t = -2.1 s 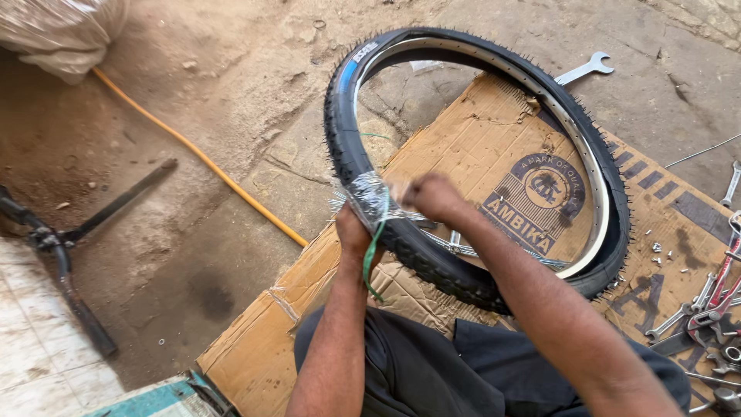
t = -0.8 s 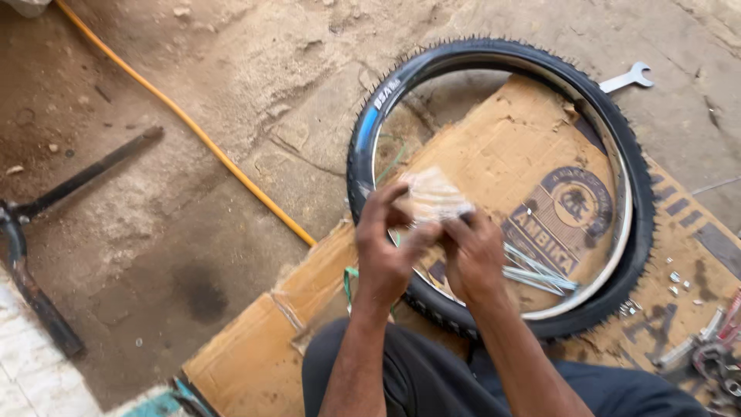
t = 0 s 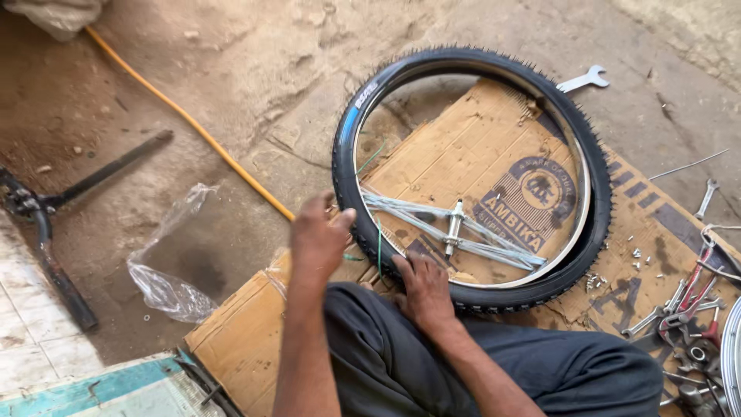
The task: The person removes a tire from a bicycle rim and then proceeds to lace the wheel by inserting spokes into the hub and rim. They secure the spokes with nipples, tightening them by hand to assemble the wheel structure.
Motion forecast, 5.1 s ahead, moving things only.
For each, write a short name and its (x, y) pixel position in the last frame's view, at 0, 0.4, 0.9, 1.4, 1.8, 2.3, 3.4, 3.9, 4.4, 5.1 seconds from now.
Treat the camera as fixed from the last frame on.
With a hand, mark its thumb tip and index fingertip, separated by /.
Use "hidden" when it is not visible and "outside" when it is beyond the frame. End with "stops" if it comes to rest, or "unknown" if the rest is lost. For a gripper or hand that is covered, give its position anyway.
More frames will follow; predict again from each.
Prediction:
black bicycle tire: (472, 181) (479, 182) (460, 196) (440, 187) (445, 186) (468, 186) (184, 239) (78, 210) stops
silver bicycle rim: (471, 177) (477, 175) (460, 188) (440, 180) (445, 180) (466, 180) (472, 197) (453, 211) (445, 210) (445, 208)
green tie string with tag: (368, 255) (361, 267) (353, 279) (302, 259) (299, 255) (310, 248) (315, 241) (289, 235) (281, 227) (273, 230)
left hand: (350, 218)/(331, 199) (371, 199)/(342, 194) (355, 207)/(322, 210) (487, 323)/(483, 285) (471, 301)/(486, 265) (492, 291)/(507, 257) (446, 215)/(444, 199) (426, 215)/(414, 199) (339, 185)/(323, 176) (303, 178)/(295, 173)
right hand: (398, 300)/(396, 256) (413, 274)/(419, 233) (497, 289)/(513, 270) (563, 274)/(533, 261) (542, 276)/(526, 261) (511, 272)/(495, 261) (528, 265)/(533, 268) (528, 285)/(536, 282) (486, 270)/(503, 253) (491, 263)/(501, 256)

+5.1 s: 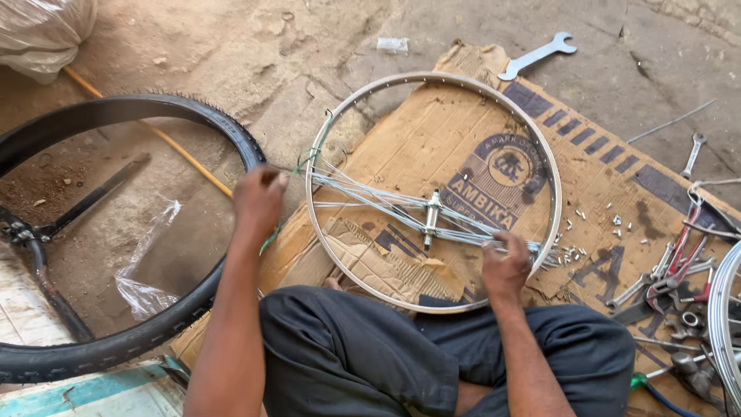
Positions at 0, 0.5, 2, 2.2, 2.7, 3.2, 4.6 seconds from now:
silver bicycle rim: (434, 192) (439, 191) (427, 197) (423, 196) (487, 110) (566, 225) (437, 201)
green tie string with tag: (272, 232) (282, 205) (161, 245) stops
wheel hub with spokes: (432, 219) (437, 220) (448, 226) stops
left hand: (283, 182)/(277, 177) (280, 149)/(281, 148) (308, 167)/(293, 183) (301, 155)/(290, 181) (292, 193)/(287, 211) (303, 282)/(305, 277) (321, 224)/(308, 228)
right hand: (487, 243)/(495, 236) (472, 244)/(476, 240) (544, 225)/(556, 221) (545, 222)/(552, 217) (601, 225)/(607, 231) (636, 264)/(641, 264) (559, 247)/(566, 232)

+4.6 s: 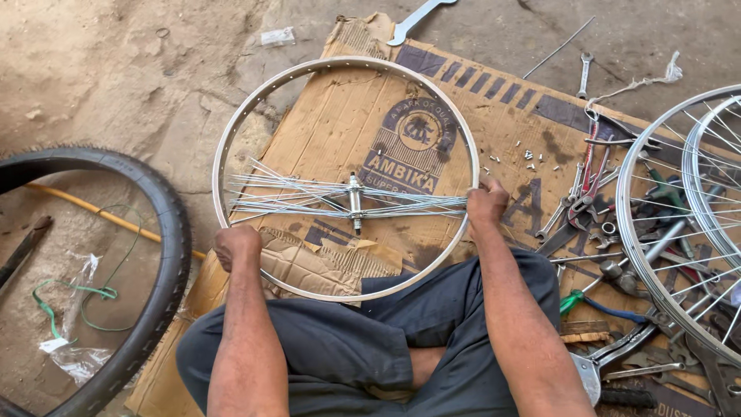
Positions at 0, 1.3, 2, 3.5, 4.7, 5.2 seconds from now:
silver bicycle rim: (346, 178) (320, 165) (328, 163) (318, 170) (340, 174) (340, 174)
wheel hub with spokes: (355, 203) (355, 203) (355, 203) (355, 203) (363, 197) (363, 187)
left hand: (240, 230)/(230, 238) (419, 267)/(407, 248) (422, 267)/(409, 248) (414, 273)/(416, 258) (405, 250)/(403, 246) (322, 201)/(326, 161)
right hand: (476, 192)/(479, 176) (490, 219)/(487, 201) (500, 203)/(483, 196) (408, 176)/(402, 174) (399, 210)/(395, 182) (393, 196)/(394, 190)

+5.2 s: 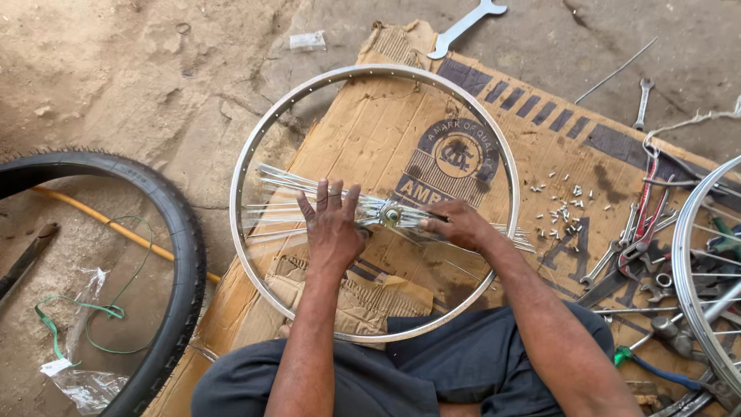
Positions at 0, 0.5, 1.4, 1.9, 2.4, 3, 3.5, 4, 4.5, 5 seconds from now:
wheel hub with spokes: (391, 215) (391, 220) (367, 203) (356, 190) (348, 183) (353, 178) (347, 181) (350, 183) (350, 185) (357, 184)
left hand: (345, 226)/(351, 184) (352, 242)/(342, 217) (320, 221)/(319, 216) (307, 208)/(312, 206) (326, 197)/(322, 195) (376, 242)/(370, 233) (368, 219)/(367, 232) (374, 217)/(373, 233) (323, 203)/(318, 203) (329, 234)/(327, 224)
right hand: (421, 225)/(419, 215) (426, 222)/(438, 225) (421, 201)/(419, 207) (408, 273)/(409, 260) (397, 261)/(390, 256) (392, 248)/(383, 257) (399, 250)/(398, 248) (387, 260)/(404, 221) (389, 248)/(393, 241) (397, 237)/(391, 239)

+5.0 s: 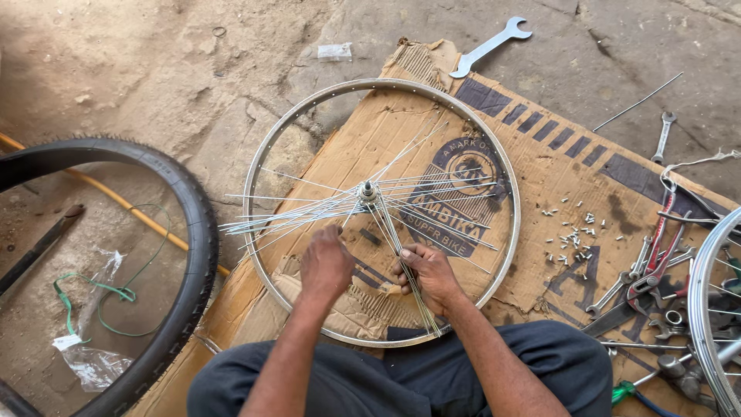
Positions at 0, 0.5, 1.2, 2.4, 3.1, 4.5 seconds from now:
left hand: (337, 242)/(336, 232) (387, 264)/(389, 258) (381, 239)/(385, 242) (393, 238)/(386, 219) (392, 233)/(388, 215) (384, 238)/(377, 230)
right hand: (405, 250)/(398, 252) (401, 252)/(396, 259) (404, 253)/(406, 251) (405, 248)/(405, 242) (413, 243)/(404, 259) (391, 272)/(402, 243)

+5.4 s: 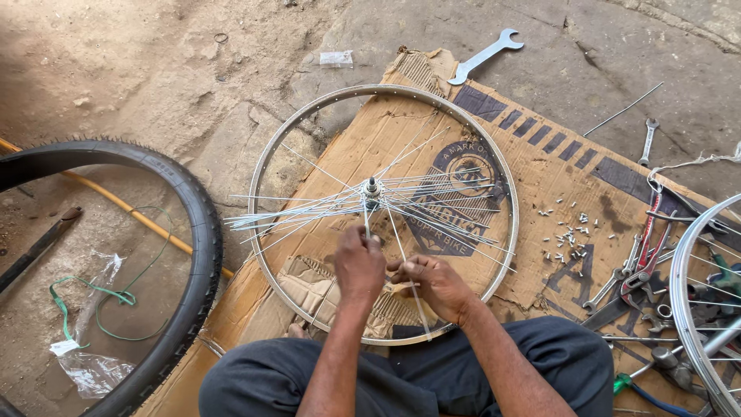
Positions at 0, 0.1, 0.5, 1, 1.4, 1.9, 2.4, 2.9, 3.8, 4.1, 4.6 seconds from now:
silver bicycle rim: (383, 214) (383, 214) (383, 214) (407, 206) (424, 225) (424, 228) (420, 224) (420, 223) (384, 200) (368, 199) (362, 197)
wheel hub with spokes: (372, 193) (372, 193) (383, 201) (395, 190) (398, 213) (401, 227) (400, 214) (398, 217) (374, 193) (360, 189) (358, 189)
left hand: (375, 240)/(366, 234) (382, 242)/(376, 236) (389, 257)/(389, 248) (404, 332)/(397, 324) (414, 346)/(407, 337) (387, 334)/(389, 320) (422, 354)/(399, 338) (423, 351)/(400, 329) (423, 314)/(412, 300) (419, 289)/(418, 294) (402, 299)/(401, 293)
right hand: (408, 263)/(398, 266) (400, 272)/(392, 275) (399, 305)/(402, 301) (418, 295)/(424, 294) (423, 290)/(431, 292) (415, 278)/(432, 289) (432, 297)/(440, 300) (434, 298)/(439, 298) (428, 306)/(427, 296) (424, 304)/(420, 295) (440, 282)/(428, 267)

